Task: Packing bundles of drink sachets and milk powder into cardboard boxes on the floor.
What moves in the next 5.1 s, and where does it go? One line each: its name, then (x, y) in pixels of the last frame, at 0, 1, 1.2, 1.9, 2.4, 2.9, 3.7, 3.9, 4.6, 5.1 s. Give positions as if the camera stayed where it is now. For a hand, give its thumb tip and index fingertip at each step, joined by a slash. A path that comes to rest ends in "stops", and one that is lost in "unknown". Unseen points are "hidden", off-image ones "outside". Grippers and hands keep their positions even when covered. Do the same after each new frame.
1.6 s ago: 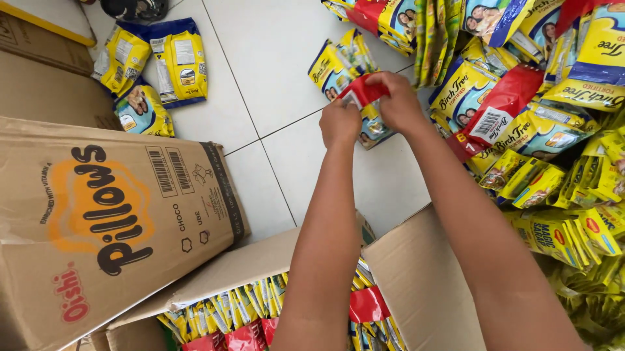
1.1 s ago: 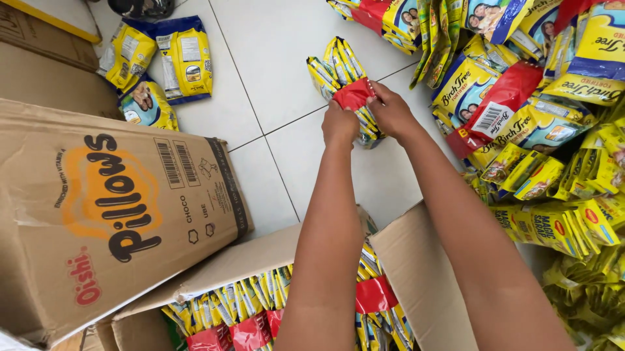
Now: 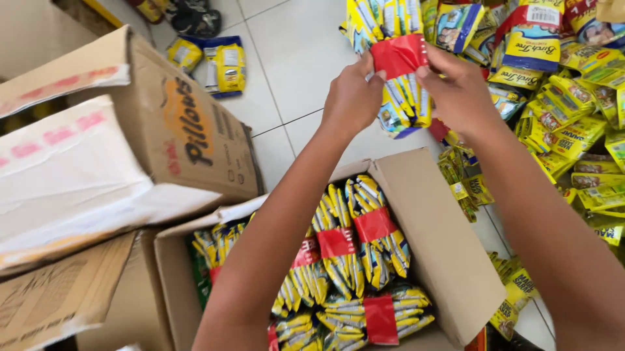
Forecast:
yellow Birch Tree sachet bundle with red band: (398, 57) (230, 341) (269, 326) (352, 265) (365, 260) (377, 264) (367, 285) stops
yellow Birch Tree sachet bundle with red band: (532, 31) (532, 31) (532, 31) (532, 31) (532, 31) (532, 31) (532, 31) (532, 31) (541, 56) (519, 60)
left hand: (380, 75)/(371, 52) (260, 317)/(256, 285) (294, 303)/(284, 268) (365, 256)/(352, 223) (370, 259)/(354, 229) (375, 253)/(343, 212) (385, 230)/(358, 221) (467, 138)/(450, 112) (526, 75)/(536, 53) (519, 50)/(492, 67)
right hand: (417, 73)/(413, 44) (300, 306)/(296, 265) (336, 296)/(334, 258) (396, 252)/(393, 223) (401, 254)/(398, 218) (396, 243)/(397, 203) (432, 182)/(434, 151) (488, 107)/(491, 98) (517, 86)/(523, 88) (534, 72)/(529, 66)

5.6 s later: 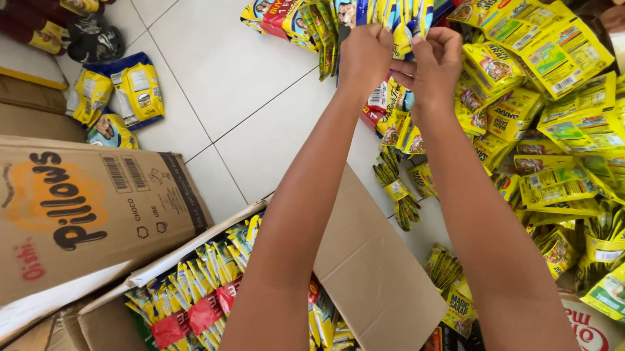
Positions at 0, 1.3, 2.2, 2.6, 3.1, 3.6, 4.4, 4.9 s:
yellow Birch Tree sachet bundle with red band: (393, 13) (226, 325) (278, 284) (267, 298) (272, 287) (268, 290) (232, 322) (232, 322)
yellow Birch Tree sachet bundle with red band: (381, 97) (381, 97) (381, 97) (381, 97) (381, 97) (381, 97) (381, 97) (378, 74)
left hand: (384, 28)/(383, 42) outside outside outside/(275, 343) (278, 331)/(241, 271) (273, 330)/(236, 270) (351, 170)/(333, 124) (374, 88)/(341, 76)
right hand: (418, 37)/(427, 36) outside/(318, 318) (333, 344)/(331, 312) outside/(311, 315) (355, 336)/(340, 297) (345, 344)/(331, 299) (387, 115)/(390, 91) (405, 48)/(412, 37)

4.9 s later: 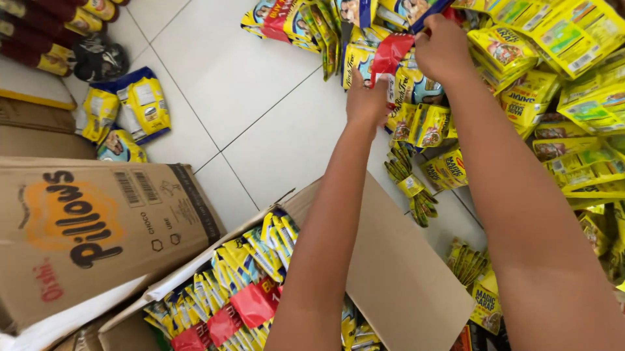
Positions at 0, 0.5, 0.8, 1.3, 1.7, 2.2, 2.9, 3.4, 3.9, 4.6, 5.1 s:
yellow Birch Tree sachet bundle with red band: (392, 62) (397, 71) (395, 70) (380, 52) (310, 90) (178, 321) (240, 329) (233, 328) (236, 323) (219, 343) (219, 343)
left hand: (389, 76)/(354, 66) (391, 88)/(379, 96) (392, 83)/(390, 98) (373, 74)/(371, 78) (298, 115)/(309, 100) (176, 330)/(187, 280) (238, 327)/(251, 316) (234, 321)/(219, 283) (240, 311)/(225, 275) (221, 323)/(202, 283) (425, 70)/(393, 57)
right hand: (418, 34)/(425, 23) (414, 37)/(425, 41) (414, 47)/(418, 43) (409, 31)/(415, 30) (345, 75)/(344, 52) (200, 345)/(182, 284) (262, 345)/(246, 302) (266, 350)/(247, 311) (263, 344)/(252, 315) (327, 198)/(318, 174) (384, 80)/(374, 76)

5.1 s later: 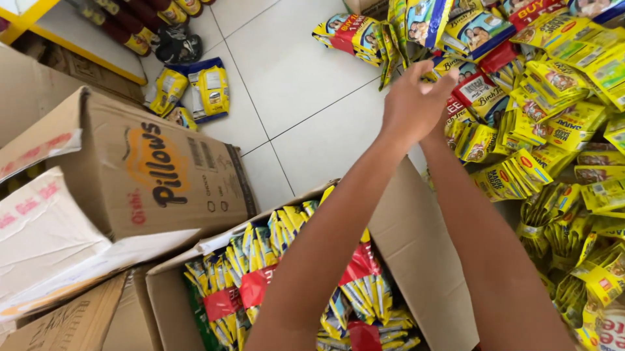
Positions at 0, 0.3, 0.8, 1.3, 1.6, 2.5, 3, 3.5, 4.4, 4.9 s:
yellow Birch Tree sachet bundle with red promo band: (453, 110) (437, 106) (425, 121) (420, 125) (415, 120) (403, 64) (282, 154) (197, 290) (232, 297) (243, 291)
left hand: (459, 77)/(432, 68) (433, 94)/(431, 89) (420, 133)/(409, 135) (414, 138)/(411, 136) (407, 132)/(401, 131) (379, 84)/(369, 71) (249, 188)/(249, 153) (177, 324)/(167, 295) (233, 319)/(219, 295) (243, 310)/(228, 292)
right hand: (416, 93)/(407, 90) (453, 104)/(456, 98) (449, 116)/(454, 110) (439, 120)/(441, 117) (434, 115)/(436, 112) (438, 68)/(437, 56) (327, 166)/(329, 147) (219, 310)/(220, 276) (246, 338)/(245, 278) (259, 334)/(255, 286)

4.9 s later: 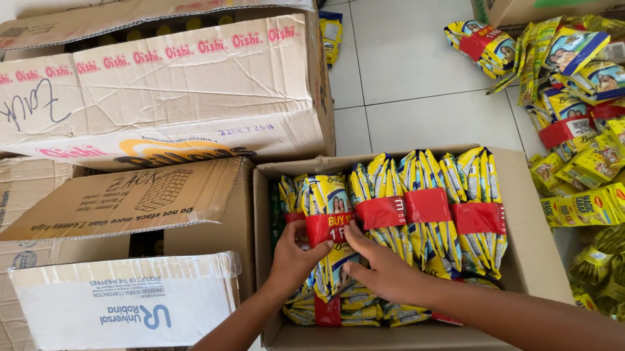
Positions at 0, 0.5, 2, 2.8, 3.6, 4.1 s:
yellow Birch Tree sachet bundle with red promo band: (330, 228) (334, 224) (334, 201) stops
yellow Birch Tree sachet bundle with red band: (569, 130) (569, 130) (569, 130) (569, 130) (558, 138) (539, 142)
left hand: (329, 243)/(310, 224) (341, 234)/(313, 213) (362, 200)/(349, 170) (538, 118)/(532, 120) (532, 152)/(536, 154) (518, 154)/(518, 155)
right hand: (347, 268)/(348, 227) (351, 276)/(345, 223) (486, 184)/(491, 149) (564, 135)/(597, 113) (552, 141)/(576, 129) (552, 144)/(556, 125)

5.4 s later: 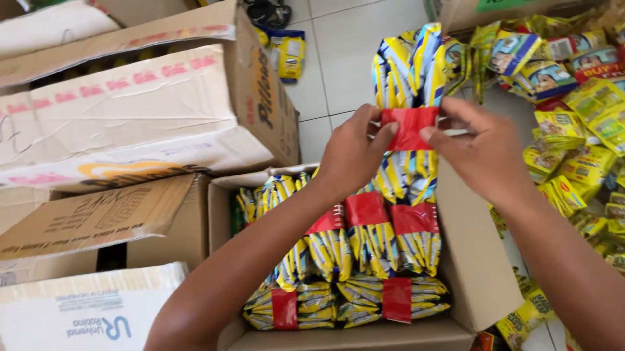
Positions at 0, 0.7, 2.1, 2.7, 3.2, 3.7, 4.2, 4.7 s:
yellow Birch Tree sachet bundle with red band: (409, 129) (232, 224) (262, 234) (257, 161) stops
yellow Birch Tree sachet bundle with red band: (452, 60) (452, 60) (452, 60) (452, 60) (452, 60) (452, 60) (452, 60) (426, 70)
bunch of yellow-green seasoning sachets: (478, 59) (478, 59) (478, 59) (478, 59) (478, 59) (478, 59) (475, 86) (468, 95)
left hand: (394, 124)/(382, 121) (217, 227)/(205, 223) (255, 230)/(243, 225) (267, 199)/(246, 199) (460, 16)/(456, 28) (424, 74)/(424, 80) (420, 89)/(411, 92) (411, 99)/(404, 100)
right hand: (428, 134)/(436, 105) (256, 230)/(259, 195) (260, 259)/(271, 218) (328, 220)/(325, 185) (441, 97)/(444, 81) (443, 63)/(450, 44) (442, 84)/(447, 68) (436, 99)/(442, 91)

